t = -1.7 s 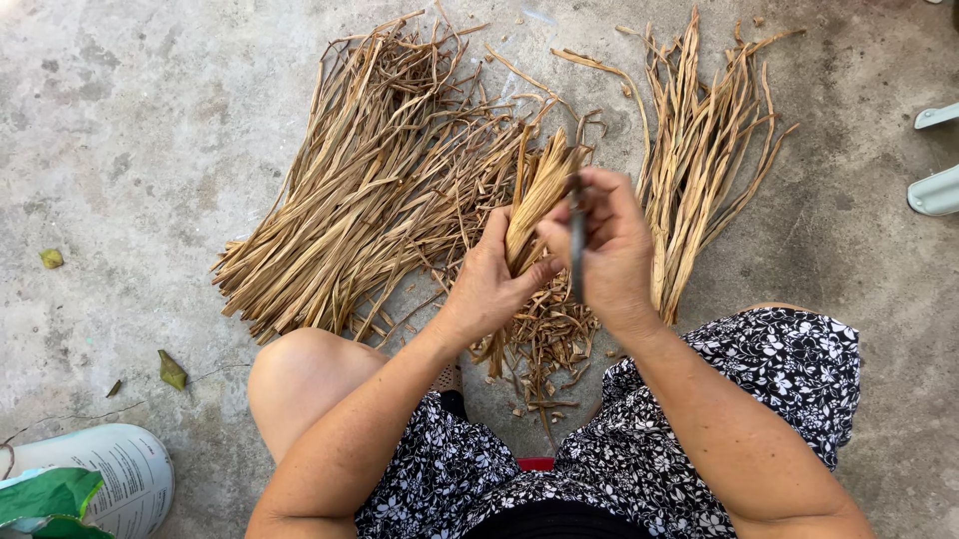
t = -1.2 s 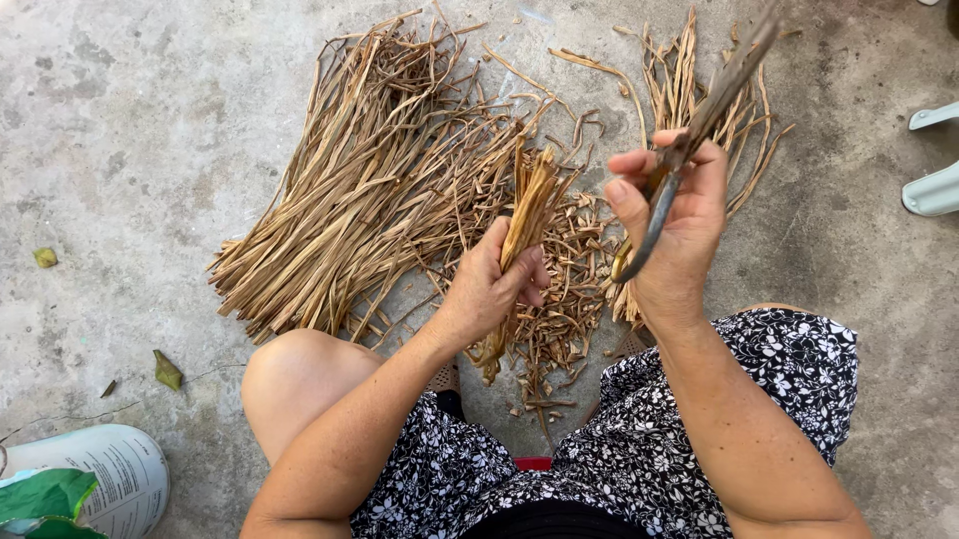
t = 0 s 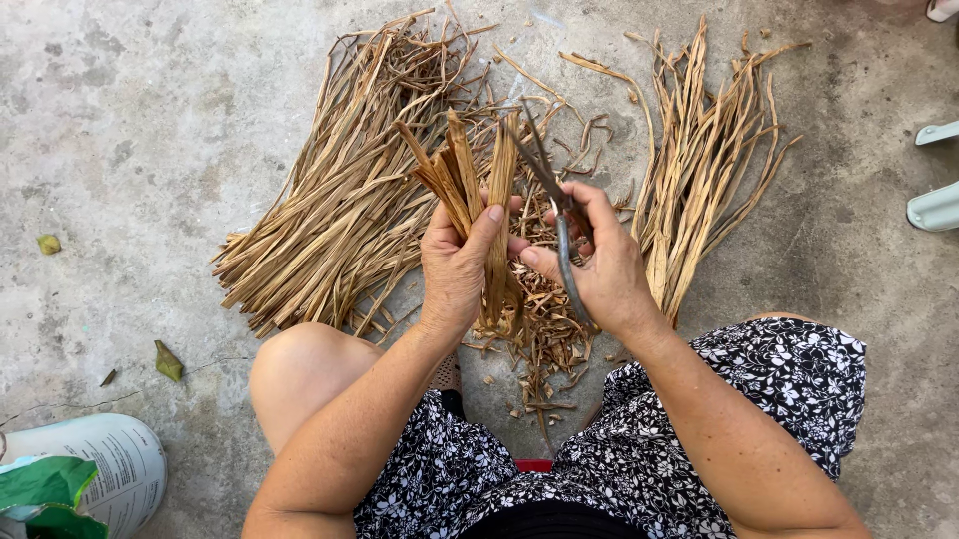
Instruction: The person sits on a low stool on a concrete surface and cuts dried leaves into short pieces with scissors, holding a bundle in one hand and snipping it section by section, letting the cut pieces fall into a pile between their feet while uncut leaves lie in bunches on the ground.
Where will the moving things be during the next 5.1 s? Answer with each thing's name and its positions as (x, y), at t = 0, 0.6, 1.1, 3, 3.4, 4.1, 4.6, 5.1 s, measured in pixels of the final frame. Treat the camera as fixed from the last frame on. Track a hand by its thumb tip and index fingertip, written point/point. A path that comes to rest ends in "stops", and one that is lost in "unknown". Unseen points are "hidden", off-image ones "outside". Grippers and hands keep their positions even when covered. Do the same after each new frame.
large metal scissors: (559, 210) (552, 219) (563, 259) hidden (569, 222) (608, 224) (703, 165) (721, 146)
bundle of dried leaves: (479, 217) (490, 222) (517, 229) hidden (527, 242) (525, 195) (594, 223) (603, 243)
left hand: (492, 212)/(490, 197) (508, 223)/(505, 208) (529, 220)/(538, 196) unknown
right hand: (525, 256)/(562, 191) (527, 251)/(543, 212) (534, 270)/(556, 212) (709, 341)/(666, 319) (679, 347)/(660, 313) (607, 266)/(615, 199) (652, 231)/(689, 166) (675, 211)/(698, 148)

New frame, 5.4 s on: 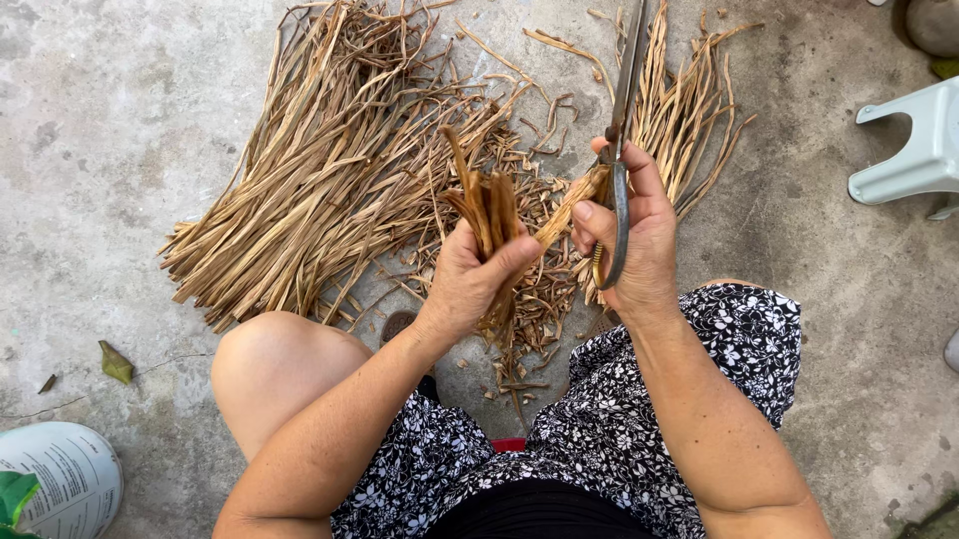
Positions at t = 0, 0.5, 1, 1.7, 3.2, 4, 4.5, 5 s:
large metal scissors: (617, 145) (550, 211) (531, 223) (519, 225) (542, 242) (584, 235) (506, 251) (638, 218)
bundle of dried leaves: (502, 240) (467, 218) (452, 218) (458, 217) (473, 269) (472, 266) (471, 197) (643, 188)
left hand: (526, 240)/(521, 233) (474, 207)/(503, 215) (484, 213)/(472, 191) (470, 207)/(485, 213) (512, 284)/(505, 259) (517, 254)/(518, 231) (502, 194)/(518, 188) (487, 193)/(560, 203)
right hand: (576, 207)/(599, 146) (528, 250)/(548, 183) (512, 264)/(527, 207) (493, 276)/(520, 202) (548, 290)/(546, 219) (550, 253)/(558, 193) (470, 244)/(479, 200) (604, 200)/(649, 155)

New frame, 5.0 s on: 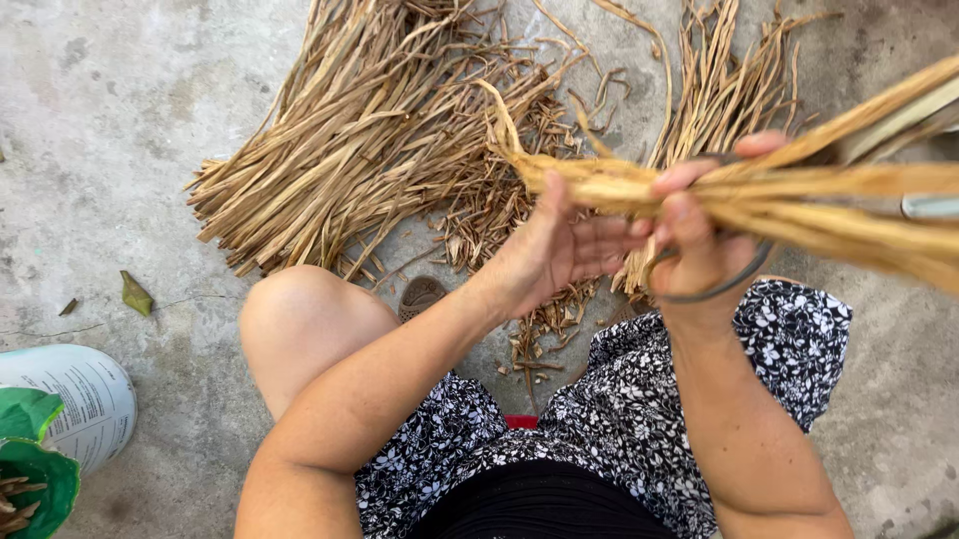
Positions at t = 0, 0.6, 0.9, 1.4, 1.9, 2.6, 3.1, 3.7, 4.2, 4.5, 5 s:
large metal scissors: (712, 225) (530, 274) (494, 316) (606, 249) (564, 220) (611, 202) (621, 207) (611, 201) (607, 206) (720, 176) (555, 218)
bundle of dried leaves: (719, 192) (456, 185) (455, 194) (389, 170) (439, 139) (481, 158) (495, 183) (483, 179) (469, 183) (414, 163) (375, 157)
left hand: (545, 176)/(618, 195) (424, 63)/(442, 52) (431, 78)/(460, 72) (369, 69)/(383, 66) (459, 124)/(455, 118) (490, 166)/(491, 159) (504, 197)/(499, 172) (488, 193)/(491, 158) (481, 197)/(489, 173) (424, 160)/(437, 159) (374, 151)/(398, 149)
right hand: (679, 200)/(735, 157) (509, 328)/(510, 294) (508, 343)/(494, 311) (578, 256)/(581, 209) (541, 262)/(567, 197) (580, 252)/(599, 197) (587, 242)/(611, 200) (583, 249)/(608, 200) (580, 245)/(588, 216) (711, 199)/(667, 181) (561, 230)/(521, 227)

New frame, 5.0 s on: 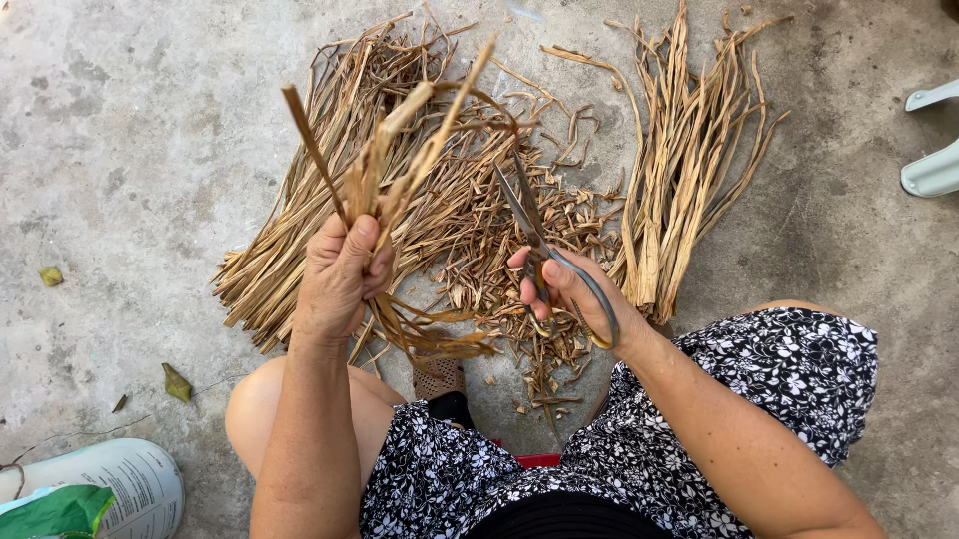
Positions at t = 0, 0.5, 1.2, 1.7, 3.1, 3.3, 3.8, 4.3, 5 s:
large metal scissors: (545, 252) (548, 232) (539, 239) (551, 228) (528, 247) (520, 261) (520, 299) (529, 276) (525, 275)
bundle of dried leaves: (367, 225) (379, 231) (358, 233) (348, 239) (384, 222) (381, 225) (380, 216) (417, 212) (452, 226)
left hand: (365, 220)/(387, 214) (381, 231)/(406, 222) (349, 232)/(391, 222) (332, 239)/(382, 228) (392, 210)/(414, 205) (397, 216)/(407, 208) (414, 214)/(401, 195) (450, 220)/(430, 212) (475, 240)/(455, 231)
right hand: (551, 263)/(516, 265) (555, 243)/(530, 258) (574, 235)/(510, 254) (565, 226)/(526, 252) (514, 273)/(507, 258) (502, 296)/(503, 270) (498, 327)/(518, 312) (530, 310)/(521, 304) (522, 290)/(513, 301)

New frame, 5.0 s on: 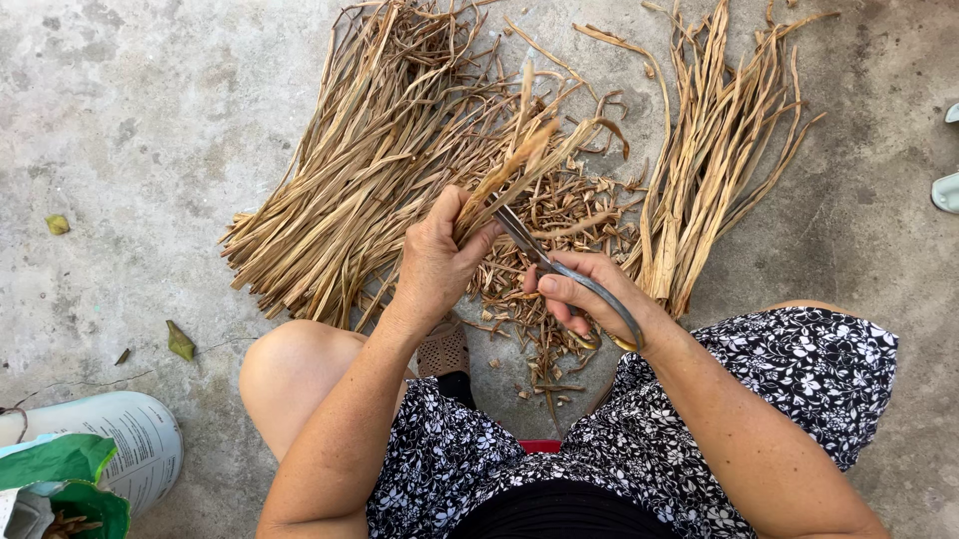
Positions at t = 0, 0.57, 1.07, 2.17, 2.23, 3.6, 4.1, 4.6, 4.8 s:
large metal scissors: (545, 265) (675, 189) (527, 249) (867, 161) (890, 168) outside (946, 245) (851, 209) (833, 203)
bundle of dried leaves: (477, 210) (446, 190) (478, 179) (657, 184) (654, 178) (714, 185) (678, 158) stops
left hand: (499, 226)/(480, 215) (456, 182)/(477, 184) (458, 143)/(498, 146) (644, 233)/(640, 237) (637, 233)/(628, 240) (691, 275)/(672, 235) (530, 224)/(523, 202) (393, 246)/(366, 213) (406, 244)/(374, 197)
right hand: (542, 281)/(530, 290) (614, 225)/(618, 194) (500, 292)/(513, 246) (907, 106)/(889, 128) (921, 108)/(901, 130) (955, 146)/outside (883, 199)/(900, 137) (810, 169)/(804, 133) (795, 125)/(792, 98)

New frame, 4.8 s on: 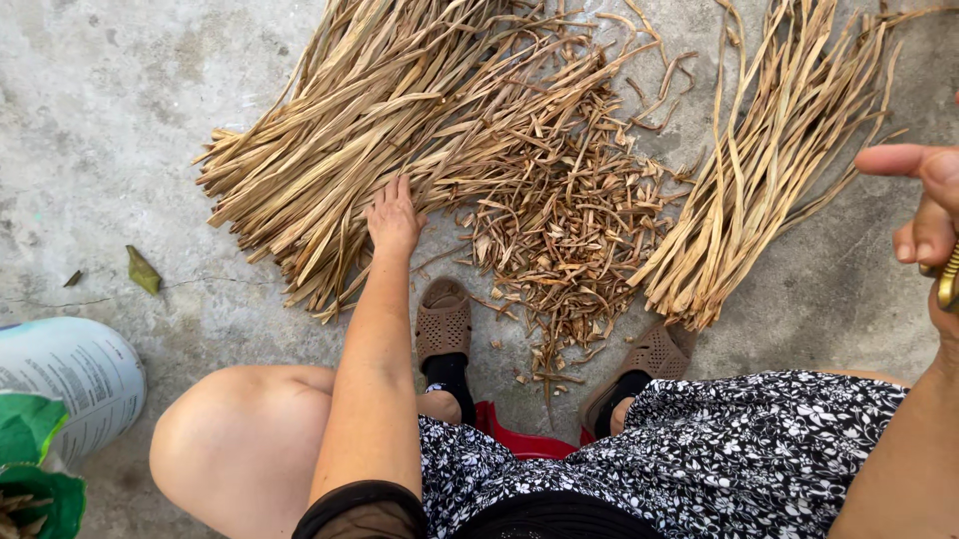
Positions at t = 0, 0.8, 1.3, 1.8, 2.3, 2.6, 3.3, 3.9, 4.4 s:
large metal scissors: (949, 277) outside outside outside (699, 185) (633, 184) (682, 137) (715, 154) (724, 176)
bundle of dried leaves: (457, 157) (437, 155) (287, 110) (292, 83) (492, 102) (524, 71) (634, 168) (654, 226) (634, 262)
left hand: (434, 210)/(406, 152) (420, 182)/(394, 167) (323, 66)/(324, 57) outside outside outside (668, 326)/(830, 303) (679, 247)/(745, 156) (688, 265)/(701, 244)
right hand: (940, 184)/(935, 145) outside outside outside (635, 283)/(704, 155) (583, 251)/(631, 167) (694, 174)/(652, 160) (723, 153)/(652, 165) (749, 152)/(673, 177)

